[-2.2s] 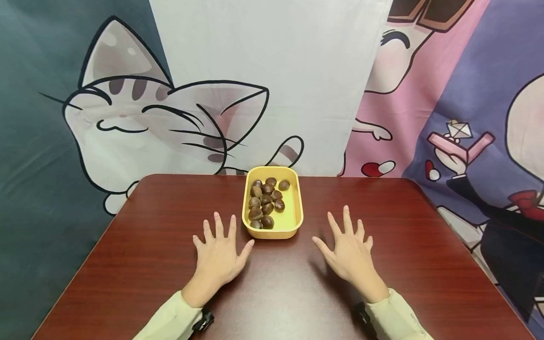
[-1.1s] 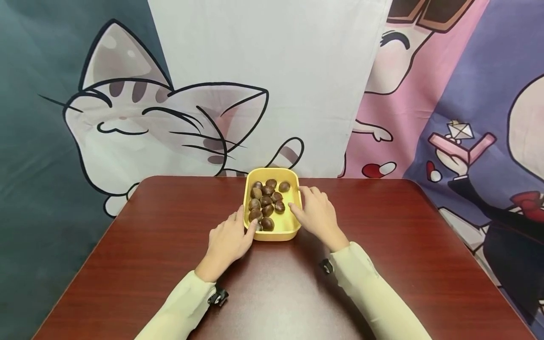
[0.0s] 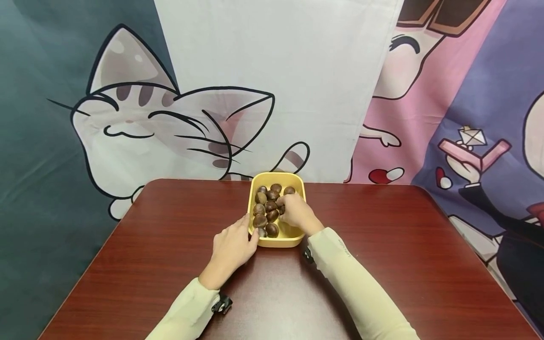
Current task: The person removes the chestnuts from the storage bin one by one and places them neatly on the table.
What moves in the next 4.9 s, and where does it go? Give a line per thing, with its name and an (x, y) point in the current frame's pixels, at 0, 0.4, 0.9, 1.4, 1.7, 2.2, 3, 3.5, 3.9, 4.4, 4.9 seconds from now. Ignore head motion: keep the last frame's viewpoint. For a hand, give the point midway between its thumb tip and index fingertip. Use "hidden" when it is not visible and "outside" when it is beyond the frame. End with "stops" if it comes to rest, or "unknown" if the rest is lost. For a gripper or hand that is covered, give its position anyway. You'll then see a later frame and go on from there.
brown chestnut: (281, 210) (281, 210) (282, 209) (288, 203) (298, 198) (317, 194) (317, 207) (315, 208) (315, 209) (310, 210) (310, 210)
right hand: (279, 214) (280, 213) (280, 214) (282, 206) (289, 201) (309, 194) (315, 206) (315, 208) (315, 206) (306, 195) (280, 200)

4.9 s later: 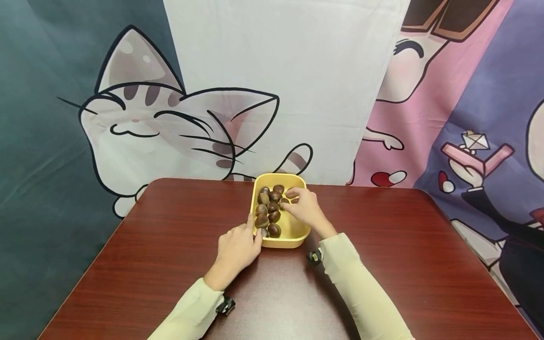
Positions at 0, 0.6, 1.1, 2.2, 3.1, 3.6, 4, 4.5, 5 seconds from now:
brown chestnut: (275, 216) (274, 214) (275, 213) (283, 205) (310, 196) (320, 204) (321, 209) stops
right hand: (283, 200) (272, 211) (271, 215) (277, 207) (310, 196) (322, 201) (324, 206) (323, 209) (323, 205)

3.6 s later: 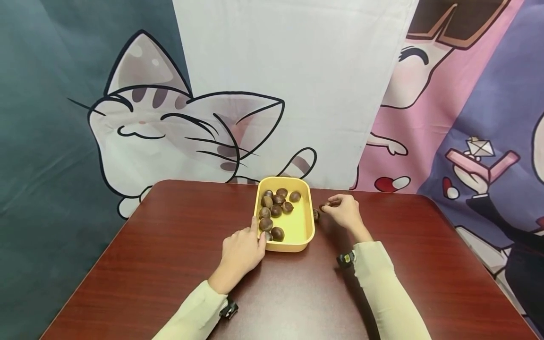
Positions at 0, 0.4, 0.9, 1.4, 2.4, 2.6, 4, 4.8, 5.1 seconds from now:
brown chestnut: (278, 234) (278, 234) (278, 234) (278, 234) (278, 234) (278, 234) (278, 230) (286, 217) (298, 209)
right hand: (325, 205) (327, 210) (326, 213) (327, 208) (290, 207) (285, 212) (275, 234) (283, 218) (296, 209)

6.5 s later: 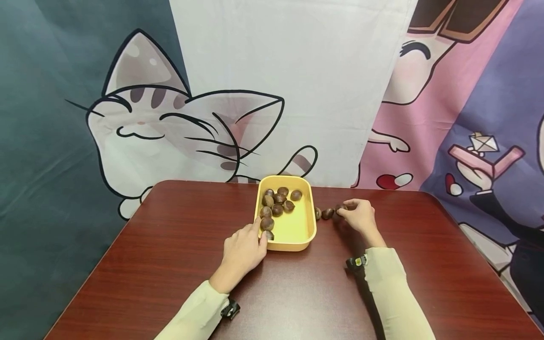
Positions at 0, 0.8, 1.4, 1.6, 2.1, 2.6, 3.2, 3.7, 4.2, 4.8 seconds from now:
right hand: (342, 208) (341, 214) (339, 207) (333, 202) (302, 201) (283, 207) (272, 215) (268, 221) (265, 225) (264, 228)

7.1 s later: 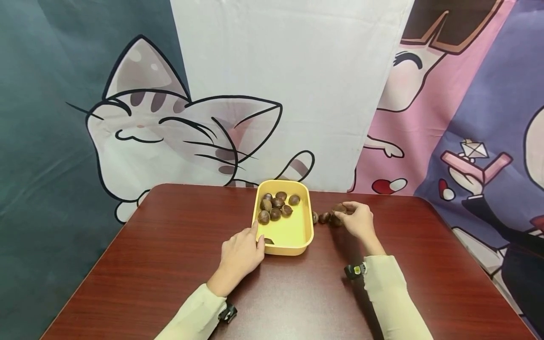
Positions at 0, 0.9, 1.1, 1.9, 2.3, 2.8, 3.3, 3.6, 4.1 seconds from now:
brown chestnut: (340, 210) (351, 219) (351, 219) (352, 215) (352, 222) stops
right hand: (340, 207) (351, 220) (351, 220) (347, 213) (315, 207) (277, 223) (266, 235) (264, 239) (265, 242)

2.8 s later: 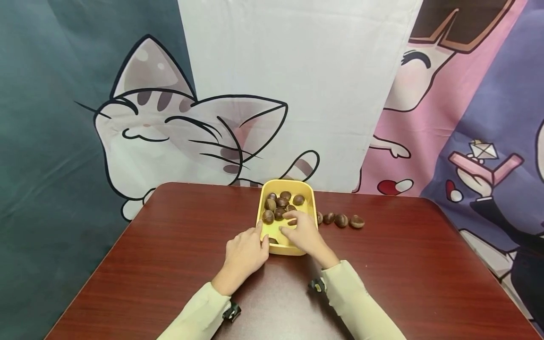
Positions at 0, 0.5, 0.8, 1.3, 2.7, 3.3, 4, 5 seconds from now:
brown chestnut: (272, 241) (274, 237) (276, 235) (275, 234) (278, 226) (304, 218) (324, 219) (326, 242)
right hand: (281, 222) (271, 235) (269, 238) (270, 241) (276, 226) (304, 218) (326, 220) (321, 231)

